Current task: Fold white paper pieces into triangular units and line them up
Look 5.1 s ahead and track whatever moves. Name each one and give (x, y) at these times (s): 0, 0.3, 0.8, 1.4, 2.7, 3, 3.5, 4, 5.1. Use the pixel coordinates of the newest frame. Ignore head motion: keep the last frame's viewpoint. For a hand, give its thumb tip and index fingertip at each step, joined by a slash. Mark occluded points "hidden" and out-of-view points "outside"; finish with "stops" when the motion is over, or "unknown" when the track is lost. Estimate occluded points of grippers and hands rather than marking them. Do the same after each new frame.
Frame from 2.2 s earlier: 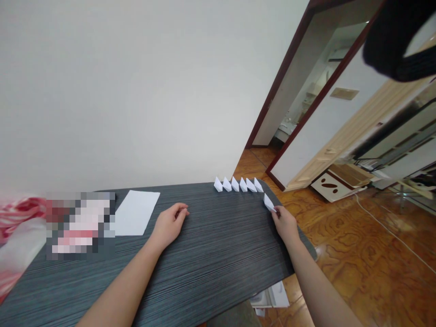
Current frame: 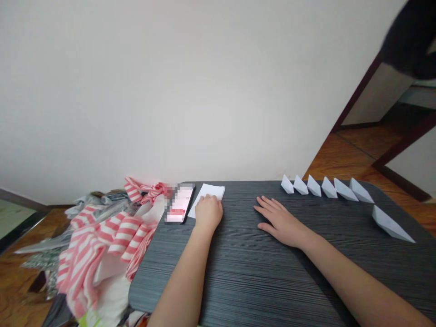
white paper sheet: (208, 197) (209, 197) (210, 196) (215, 189) (259, 211) (261, 217) (258, 215) (262, 210) (262, 216)
left hand: (220, 201)/(216, 204) (218, 201)/(216, 204) (210, 196)/(208, 198) (207, 187)/(208, 189) (246, 204)/(250, 201) (242, 207)/(251, 208) (249, 207)/(251, 201) (251, 208)/(253, 208) (249, 209)/(253, 211)
right hand: (260, 227)/(254, 208) (261, 226)/(254, 208) (261, 225)/(255, 208) (262, 225)/(255, 208) (275, 208)/(269, 201) (277, 208)/(271, 209) (271, 212)/(267, 197) (273, 207)/(270, 196) (273, 208)/(268, 208)

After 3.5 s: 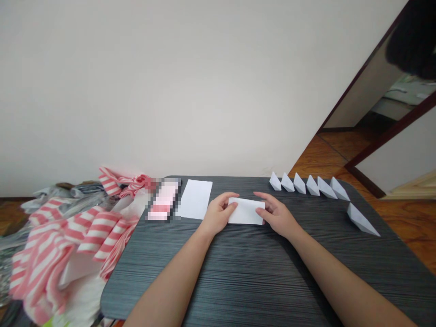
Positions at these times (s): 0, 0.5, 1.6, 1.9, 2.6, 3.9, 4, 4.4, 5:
white paper sheet: (246, 212) (250, 207) (250, 212) (254, 223) (257, 235) (250, 223) (250, 223) (244, 214) (243, 206)
left hand: (237, 204)/(239, 198) (239, 205)/(240, 205) (237, 205)/(240, 207) (241, 212)/(243, 218) (243, 219)/(240, 226) (238, 208)/(242, 212) (238, 207)/(241, 211) (232, 201)/(236, 203) (229, 196)/(228, 190)
right hand: (259, 208)/(255, 194) (261, 203)/(259, 192) (260, 204)/(256, 205) (258, 210)/(251, 212) (249, 213)/(247, 217) (253, 211)/(256, 223) (253, 211)/(257, 223) (253, 211)/(257, 225) (255, 206)/(253, 219)

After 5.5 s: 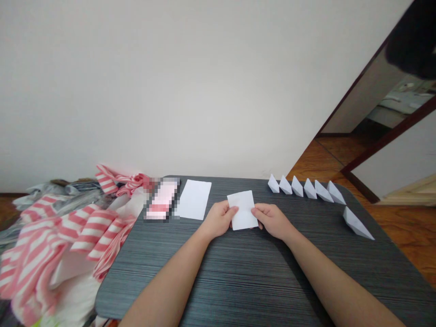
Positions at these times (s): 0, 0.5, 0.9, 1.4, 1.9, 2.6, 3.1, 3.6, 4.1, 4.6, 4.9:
white paper sheet: (243, 210) (244, 210) (243, 212) (243, 214) (241, 211) (240, 210) (239, 215) (239, 216) (240, 221) stops
left hand: (238, 208)/(239, 214) (238, 208)/(241, 211) (235, 205)/(239, 202) (237, 206)/(238, 205) (235, 204)/(236, 202) (235, 203)/(235, 202) (239, 207)/(241, 207) (241, 210)/(245, 209) (243, 213)/(245, 218) stops
right hand: (252, 210)/(257, 222) (253, 209)/(253, 218) (254, 210)/(246, 203) (254, 212)/(244, 206) (252, 211)/(249, 216) (251, 212)/(247, 215) (248, 216)/(248, 222) (248, 217)/(248, 226) (247, 218)/(245, 221) stops

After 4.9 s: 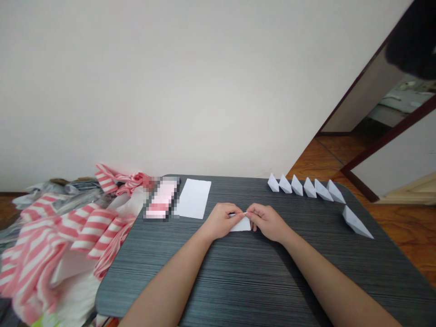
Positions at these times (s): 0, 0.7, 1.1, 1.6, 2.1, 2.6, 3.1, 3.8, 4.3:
white paper sheet: (240, 223) (241, 224) (241, 225) (243, 216) (244, 214) (244, 214) (240, 215) (238, 214) (241, 217)
left hand: (243, 214)/(246, 219) (244, 214)/(245, 220) (243, 212)/(244, 220) (238, 206)/(238, 214) (235, 204)/(235, 213) (237, 206)/(238, 214) (239, 208)/(241, 208) (236, 205)/(238, 203) (239, 209)/(242, 210)
right hand: (247, 214)/(247, 219) (248, 214)/(249, 221) (248, 214)/(248, 222) (253, 208)/(253, 215) (255, 205)/(255, 212) (255, 206)/(255, 213) (252, 208)/(253, 217) (251, 219)/(247, 209) (249, 219)/(250, 216)

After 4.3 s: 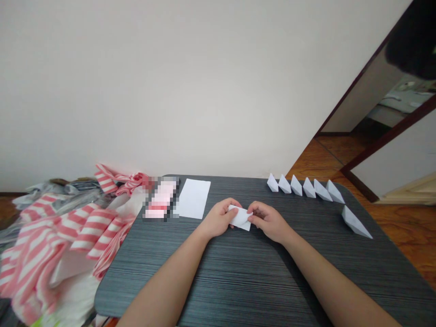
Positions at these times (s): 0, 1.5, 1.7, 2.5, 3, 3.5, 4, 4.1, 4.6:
left hand: (238, 209)/(241, 210) (241, 212)/(242, 210) (241, 212)/(242, 210) (241, 212)/(242, 209) (245, 216)/(243, 208) (243, 215)/(241, 203) (241, 212)/(240, 204) (241, 212)/(239, 204) (242, 212)/(239, 200)
right hand: (249, 219)/(249, 216) (252, 211)/(250, 216) (251, 211)/(253, 221) (250, 212)/(251, 218) (248, 214)/(251, 222) (249, 213)/(252, 220) (252, 210)/(254, 218) stops

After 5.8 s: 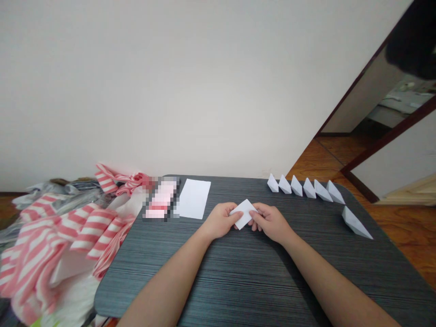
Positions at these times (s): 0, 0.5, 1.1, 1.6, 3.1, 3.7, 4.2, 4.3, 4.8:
left hand: (243, 213)/(242, 219) (243, 213)/(243, 218) (241, 210)/(243, 213) (242, 212)/(243, 214) (243, 215)/(243, 217) (242, 211)/(244, 217) (240, 209)/(240, 217) (239, 208)/(239, 216) (236, 206)/(237, 214)
right hand: (251, 213)/(246, 213) (251, 211)/(245, 205) (254, 216)/(243, 214) (256, 207)/(253, 217) (250, 214)/(250, 222) (249, 214)/(249, 222) (251, 213)/(252, 222) (251, 212)/(253, 223) (254, 209)/(254, 219)

